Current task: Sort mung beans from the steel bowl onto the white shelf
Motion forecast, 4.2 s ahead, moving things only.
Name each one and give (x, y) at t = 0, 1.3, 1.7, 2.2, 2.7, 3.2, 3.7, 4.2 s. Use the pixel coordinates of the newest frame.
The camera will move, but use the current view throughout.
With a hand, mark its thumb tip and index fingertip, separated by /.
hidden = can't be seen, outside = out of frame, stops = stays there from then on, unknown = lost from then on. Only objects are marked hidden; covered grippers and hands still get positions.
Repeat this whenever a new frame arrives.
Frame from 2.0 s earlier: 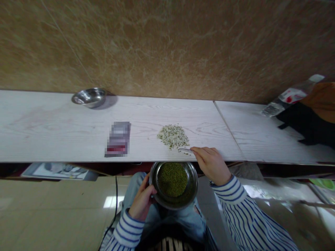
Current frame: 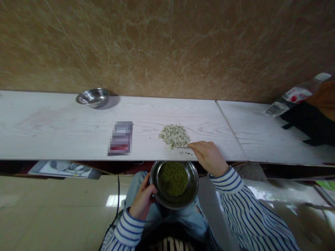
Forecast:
small metal knife: (184, 147) (187, 153) (194, 152) (194, 152) (185, 155) (183, 160) (177, 156) (176, 141)
left hand: (156, 189)/(155, 171) (158, 190)/(157, 171) (161, 189)/(160, 171) (163, 189)/(161, 171) (161, 190)/(159, 171) (160, 189)/(158, 171) (159, 192)/(157, 173) (157, 187)/(156, 171)
right hand: (194, 149)/(187, 147) (198, 154)/(192, 152) (204, 158)/(199, 153) (201, 161)/(198, 153) (193, 162)/(189, 156) (192, 167)/(186, 161) (186, 160)/(181, 156) (183, 143)/(178, 140)

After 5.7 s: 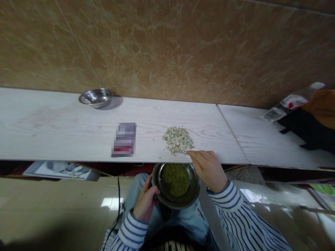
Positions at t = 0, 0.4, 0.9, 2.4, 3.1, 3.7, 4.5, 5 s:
steel bowl of mung beans: (176, 184) (176, 185) (175, 184) (173, 184) (172, 184) (171, 184) (168, 183) (165, 182)
small metal knife: (183, 153) (182, 155) (183, 157) (182, 154) (180, 154) (181, 158) (177, 152) (172, 148)
left hand: (159, 190)/(157, 173) (158, 190)/(157, 173) (158, 191)/(157, 173) (156, 192)/(155, 174) (155, 191)/(154, 174) (154, 191)/(153, 173) (151, 190)/(150, 173) (148, 189)/(146, 171)
right hand: (192, 157)/(187, 153) (192, 162)/(186, 157) (192, 162)/(186, 158) (189, 158)/(184, 153) (187, 160)/(182, 154) (190, 164)/(185, 158) (184, 158)/(180, 153) (178, 154)/(175, 148)

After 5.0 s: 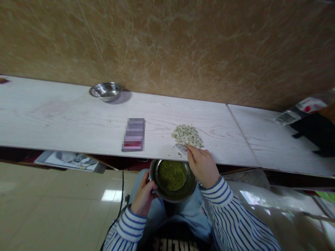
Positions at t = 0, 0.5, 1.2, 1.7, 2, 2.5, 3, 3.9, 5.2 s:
steel bowl of mung beans: (173, 179) (170, 179) (172, 179) (175, 181) (174, 181) (179, 180) (180, 182) (184, 184) (184, 184)
small metal knife: (182, 146) (176, 149) (173, 160) (173, 148) (181, 143) (187, 135) (193, 137) (213, 155) (201, 153)
left hand: (156, 185)/(154, 168) (154, 185)/(152, 168) (156, 183)/(156, 166) (159, 186)/(158, 168) (158, 184)/(156, 168) (162, 184)/(160, 168) (164, 186)/(162, 170) (168, 188)/(166, 172) (168, 188)/(166, 171)
right hand: (189, 152)/(185, 147) (185, 154)/(180, 149) (183, 161)/(176, 159) (179, 154)/(176, 148) (185, 147)/(183, 142) (192, 138)/(188, 134) (200, 142)/(195, 138) (221, 162)/(217, 156) (210, 161)/(205, 155)

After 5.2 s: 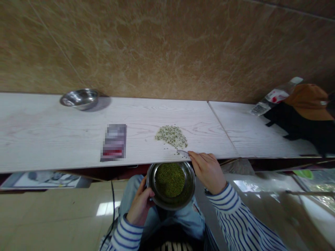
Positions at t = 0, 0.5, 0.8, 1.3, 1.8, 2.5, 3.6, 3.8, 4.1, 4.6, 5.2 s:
steel bowl of mung beans: (171, 185) (170, 185) (170, 185) (171, 185) (170, 183) (163, 181) (176, 182) (177, 181) (175, 183) (169, 182) (171, 182)
small metal knife: (184, 152) (184, 150) (185, 151) (184, 153) (181, 151) (169, 146) (189, 154) (193, 152) (180, 154) (171, 162) (184, 146)
left hand: (154, 192)/(152, 175) (153, 192)/(151, 175) (153, 192)/(151, 175) (154, 192)/(152, 175) (153, 191)/(150, 174) (146, 189)/(145, 172) (159, 188)/(157, 171) (160, 188)/(158, 170) (159, 189)/(157, 171) (153, 189)/(152, 171) (155, 189)/(153, 172)
right hand: (192, 159)/(188, 153) (191, 156)/(187, 150) (193, 157)/(188, 152) (193, 159)/(188, 153) (189, 157)/(184, 152) (177, 149)/(172, 146) (198, 160)/(194, 155) (200, 159)/(197, 154) (185, 161)/(183, 155) (181, 166)/(175, 162) (191, 151)/(188, 146)

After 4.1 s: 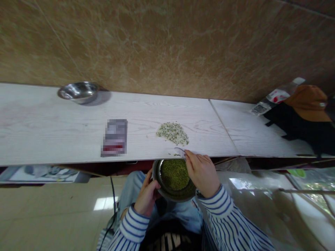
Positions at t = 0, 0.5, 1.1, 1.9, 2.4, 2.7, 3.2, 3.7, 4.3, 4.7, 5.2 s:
steel bowl of mung beans: (175, 179) (170, 178) (172, 178) (167, 177) (166, 179) stops
small metal knife: (181, 151) (173, 158) (185, 143) (170, 134) (168, 140) (175, 140) (178, 147) (187, 150) (187, 147) (185, 146) (183, 148)
left hand: (160, 185)/(157, 167) (154, 184)/(152, 167) (155, 185)/(153, 168) (151, 182)/(149, 168) (150, 186)/(148, 169) stops
right hand: (187, 158)/(184, 152) (183, 163)/(176, 158) (193, 148)/(189, 143) (177, 136)/(172, 134) (175, 144)/(170, 141) (183, 145)/(179, 142) (186, 150)/(182, 147) (195, 155)/(191, 150) (194, 152)/(190, 148) (193, 151)/(189, 147) (191, 153)/(187, 149)

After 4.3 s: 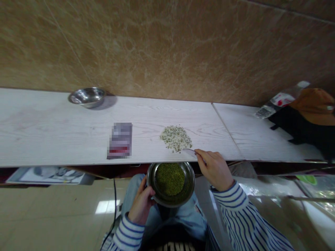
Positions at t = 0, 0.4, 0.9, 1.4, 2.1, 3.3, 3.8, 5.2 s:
small metal knife: (190, 151) (189, 150) (186, 152) (185, 152) (180, 150) (172, 152) (176, 141) (186, 151)
right hand: (198, 156)/(194, 151) (197, 155)/(193, 150) (195, 156)/(190, 152) (194, 156)/(189, 152) (187, 154)/(183, 150) (179, 157)/(176, 152) (182, 143)/(179, 139) (195, 156)/(190, 151)

